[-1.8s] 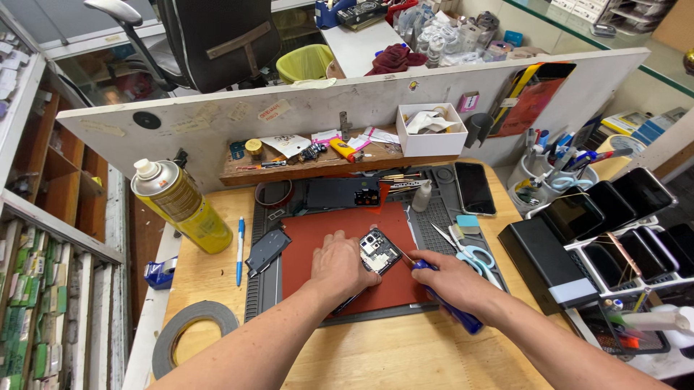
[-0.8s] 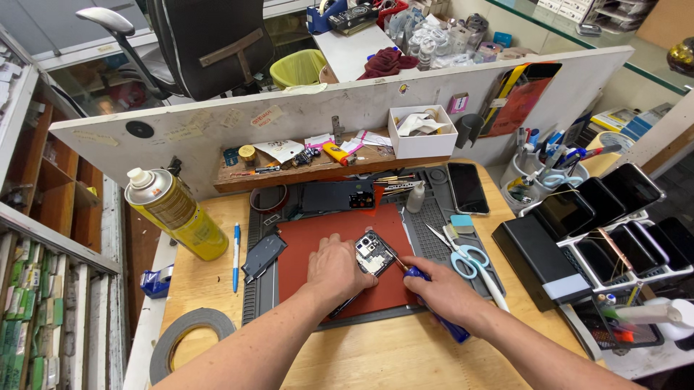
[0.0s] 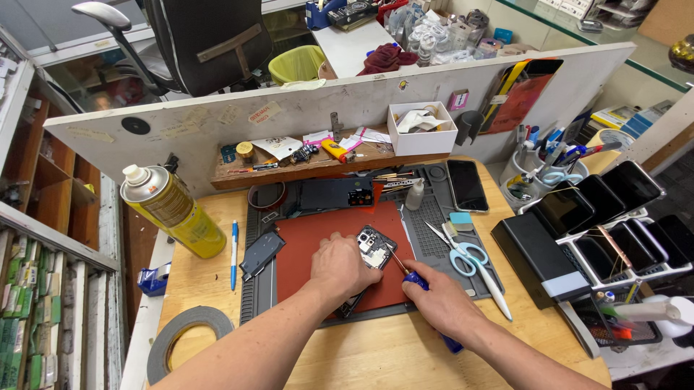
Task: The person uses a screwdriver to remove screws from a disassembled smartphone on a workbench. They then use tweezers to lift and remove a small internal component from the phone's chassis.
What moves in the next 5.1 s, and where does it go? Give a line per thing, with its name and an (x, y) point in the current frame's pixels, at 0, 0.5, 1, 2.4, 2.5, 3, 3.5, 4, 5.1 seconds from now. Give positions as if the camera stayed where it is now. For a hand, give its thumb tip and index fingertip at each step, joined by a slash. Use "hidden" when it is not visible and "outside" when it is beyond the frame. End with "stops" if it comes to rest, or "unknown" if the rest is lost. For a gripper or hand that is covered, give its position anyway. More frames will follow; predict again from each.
blue electric screwdriver: (424, 299) (424, 300) (423, 297) (423, 296) (422, 297) (421, 296) (421, 297) (426, 300) (405, 323)
left hand: (375, 276)/(350, 254) (380, 275)/(350, 249) (382, 272)/(351, 239) (391, 272)/(349, 245) (390, 271)/(349, 245) (390, 270)/(347, 245) (391, 271)/(348, 245) (391, 271)/(348, 245) (361, 225)/(363, 221)
right hand: (406, 286)/(407, 264) (406, 285)/(407, 264) (405, 283)/(406, 262) (407, 283)/(408, 260) (408, 286)/(409, 263) (409, 286)/(409, 267) (406, 285)/(407, 263) (406, 285)/(406, 263) (378, 332)/(396, 295)

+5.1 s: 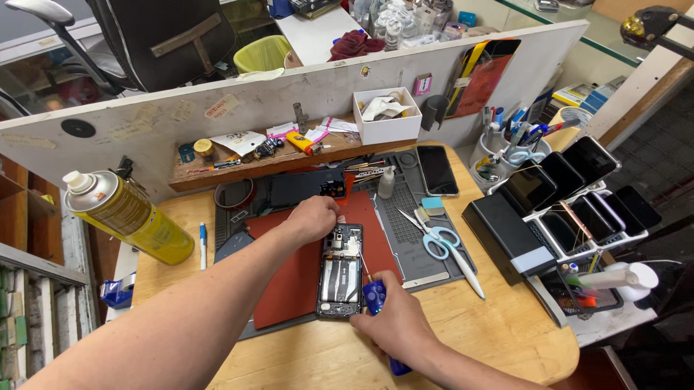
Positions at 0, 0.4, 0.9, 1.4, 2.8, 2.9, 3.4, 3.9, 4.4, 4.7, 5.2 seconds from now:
disassembled smartphone: (340, 270) (342, 268) (341, 263) (331, 265) (332, 241) (332, 241) stops
blue electric screwdriver: (381, 310) (379, 303) (396, 242) (371, 229) (331, 295) (332, 294) (337, 294) (338, 291) (342, 288) (345, 289) (349, 289)
left hand: (334, 217)/(336, 212) (332, 216)/(337, 220) (300, 233)/(310, 248) (299, 253)/(304, 252) (293, 245)/(300, 243) (292, 245)/(300, 244) (293, 245)/(299, 243) (293, 242)/(298, 239) (298, 238)/(302, 240) (300, 235)/(303, 239) (300, 234)/(303, 233)
right hand: (354, 321)/(370, 283) (352, 306)/(374, 277) (381, 253)/(389, 215) (359, 238)/(361, 202) (309, 283)/(303, 258) (311, 282)/(306, 257) (314, 281)/(308, 257) (315, 279)/(310, 253) (318, 277)/(315, 254) (324, 279)/(318, 251) (331, 280)/(322, 252)

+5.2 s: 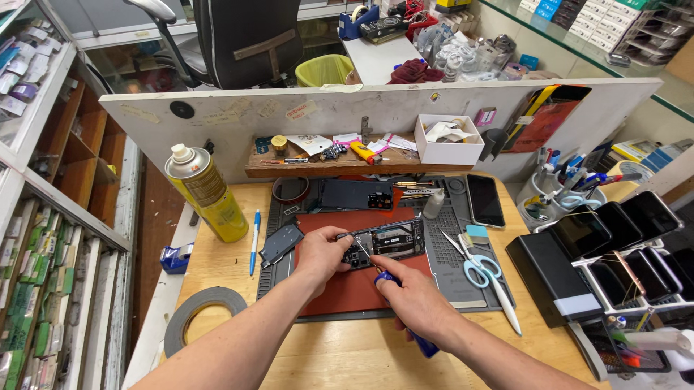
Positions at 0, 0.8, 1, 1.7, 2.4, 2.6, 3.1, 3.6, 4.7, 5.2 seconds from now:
left hand: (351, 237)/(352, 237) (355, 236)/(351, 241) (355, 236)/(350, 240) (356, 236)/(351, 240) (356, 236)/(350, 241) (356, 235)/(350, 239) (355, 239)/(348, 252) (355, 244)/(357, 246) (358, 241)/(356, 249) (358, 242)/(355, 252)

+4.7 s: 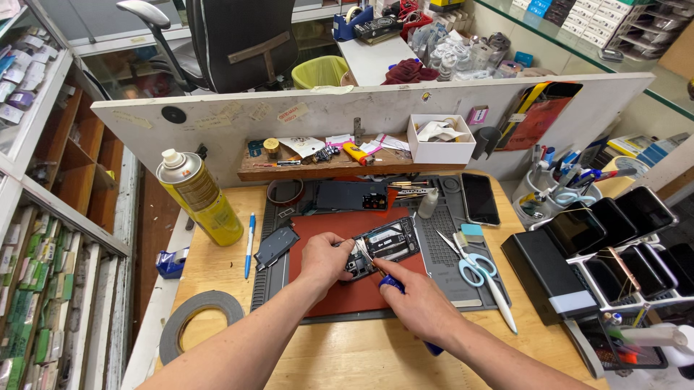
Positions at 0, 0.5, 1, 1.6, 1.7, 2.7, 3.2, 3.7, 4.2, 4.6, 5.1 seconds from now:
blue electric screwdriver: (402, 300) (399, 300) (400, 299) (400, 298) (401, 298) (370, 288) (368, 288) (372, 300) (352, 293) (356, 291) (358, 285)
left hand: (351, 241)/(350, 249) (352, 242)/(349, 252) (352, 243)/(349, 251) (351, 243)/(349, 252) (352, 244)/(350, 254) (335, 227)/(341, 230) (346, 229)/(359, 237) (345, 229)/(354, 231) (331, 225)/(340, 229) (334, 230)/(340, 230) (345, 216)/(354, 219)
right hand: (384, 287)/(375, 261) (384, 286)/(379, 261) (383, 286)/(374, 260) (385, 286)/(377, 260) (385, 287)/(378, 262) (344, 259)/(347, 270) (356, 263)/(356, 250) (363, 277)/(355, 266) (449, 196)/(450, 213) (430, 192)/(426, 185) (428, 187)/(429, 183)

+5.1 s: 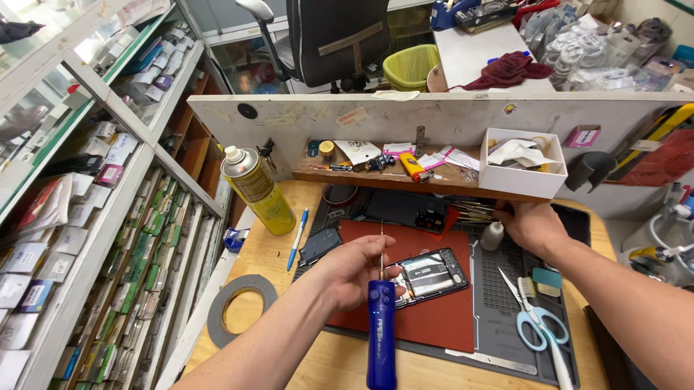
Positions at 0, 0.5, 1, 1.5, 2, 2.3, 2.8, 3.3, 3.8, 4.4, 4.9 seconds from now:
blue electric screwdriver: (382, 314) (335, 317) (310, 326) (301, 322) (315, 304) (306, 308) (315, 320) (304, 318) (307, 314) (305, 321) (307, 322)
curved metal tweezers: hidden (541, 232) (378, 274) (350, 268) (344, 254) (353, 252) (363, 253) (350, 255) (348, 250) (347, 260) (343, 259)
left hand: (382, 238)/(392, 242) (353, 245)/(360, 247) (342, 260)/(344, 262) (343, 259)/(339, 267) (338, 241)/(339, 251) (336, 249)/(336, 255) (337, 253)/(343, 262) (337, 255)/(328, 268) (336, 248)/(336, 264) (334, 256)/(332, 267) (329, 257)/(335, 265)
right hand: (497, 214)/(500, 209) (544, 238)/(551, 231) (370, 265)/(364, 268) (348, 257)/(346, 275) (344, 241)/(335, 260) (352, 241)/(349, 254) (357, 244)/(355, 257) (346, 246)/(343, 256) (339, 239)/(337, 251) (339, 248)/(338, 259) (337, 247)/(339, 262)

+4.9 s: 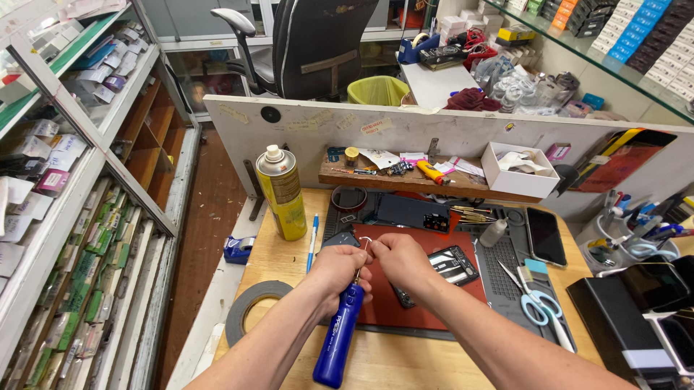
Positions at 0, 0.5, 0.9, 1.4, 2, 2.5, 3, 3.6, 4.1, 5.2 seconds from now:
blue electric screwdriver: (346, 317) (354, 315) (417, 318) (449, 305) (390, 296) (385, 292) (390, 302) (423, 303) (454, 295) (488, 331)
curved metal tweezers: (383, 252) (470, 260) (521, 288) (513, 304) stops
left hand: (364, 252)/(369, 260) (367, 246)/(370, 249) (399, 245)/(402, 249) (400, 248)/(403, 248) (334, 245)/(334, 243) (343, 238)/(345, 238) (333, 233)/(338, 236) (280, 261)/(277, 260) (291, 252)/(288, 245) (407, 296)/(396, 254)
right hand: (372, 243)/(370, 258) (461, 251)/(461, 254) (512, 288)/(515, 286) (431, 302)/(427, 268) (368, 284)/(372, 283) (361, 272)/(365, 283) (366, 289)/(374, 290) (398, 288)/(399, 281) (445, 264)/(440, 263) (465, 309)/(463, 300)

